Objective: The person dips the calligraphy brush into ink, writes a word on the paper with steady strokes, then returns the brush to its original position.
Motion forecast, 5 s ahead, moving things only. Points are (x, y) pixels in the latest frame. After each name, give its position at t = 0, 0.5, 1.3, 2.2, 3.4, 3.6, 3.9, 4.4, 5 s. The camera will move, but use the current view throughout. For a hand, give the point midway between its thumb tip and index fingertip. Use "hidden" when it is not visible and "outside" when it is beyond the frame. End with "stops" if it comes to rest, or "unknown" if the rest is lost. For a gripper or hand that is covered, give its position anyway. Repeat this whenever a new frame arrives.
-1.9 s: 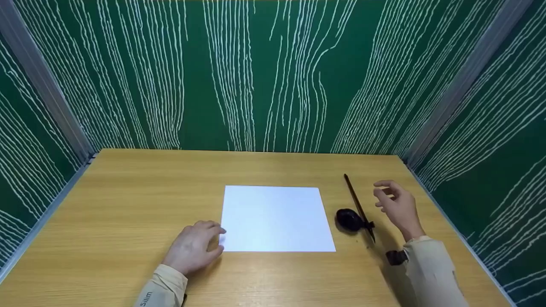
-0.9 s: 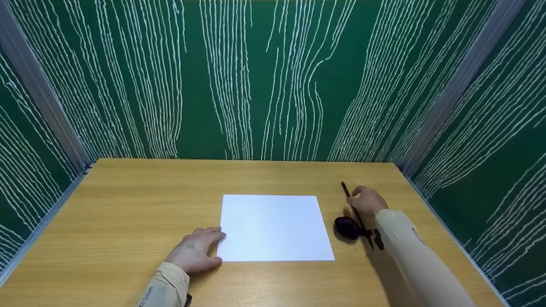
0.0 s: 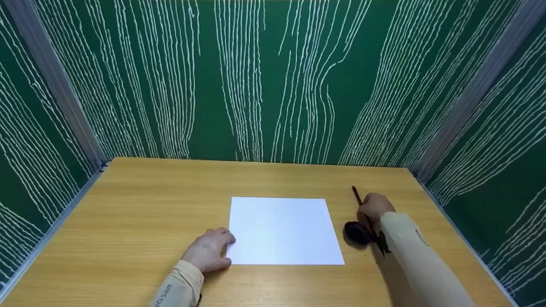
dark calligraphy brush: (368, 219) (368, 216) (383, 187) (383, 197) (389, 198) (389, 198) (387, 198) (393, 197) (404, 195)
right hand: (372, 207) (372, 203) (394, 173) (391, 193) (400, 193) (399, 192) (399, 194) (405, 193) (415, 189)

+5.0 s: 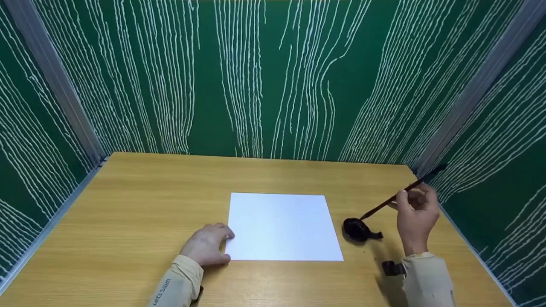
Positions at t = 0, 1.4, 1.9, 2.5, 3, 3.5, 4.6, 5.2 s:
dark calligraphy brush: (404, 192) (321, 168) (292, 171) (271, 175) (263, 178) (262, 180) (259, 180) (258, 182)
right hand: (415, 186) (333, 163) (304, 166) (281, 171) (274, 175) (271, 176) stops

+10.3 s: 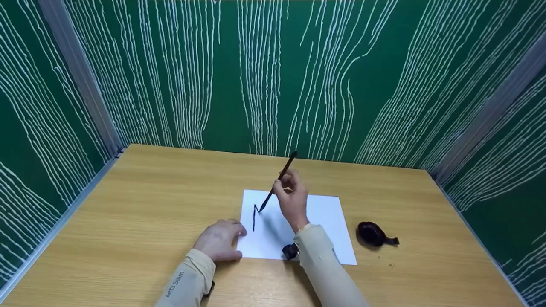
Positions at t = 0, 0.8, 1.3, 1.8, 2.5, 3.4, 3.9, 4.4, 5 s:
right hand: (288, 176) (289, 176) (288, 177) (289, 178) (290, 179) (292, 176) (292, 175) (295, 174) (299, 173)

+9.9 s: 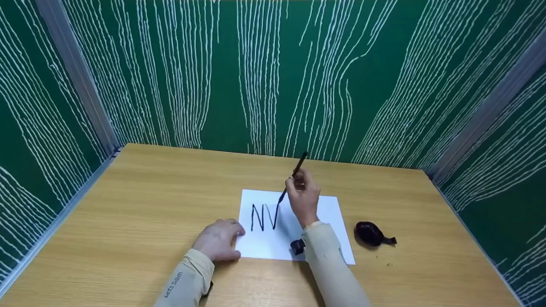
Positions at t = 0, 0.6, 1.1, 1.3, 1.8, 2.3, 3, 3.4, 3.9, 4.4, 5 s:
dark calligraphy brush: (293, 178) (293, 177) (308, 178) (309, 178) (305, 179) (304, 180) (304, 181) (304, 182) (305, 184) (305, 186) (304, 189)
right hand: (302, 172) (304, 171) (320, 172) (321, 174) (316, 174) (313, 175) (315, 176) stops

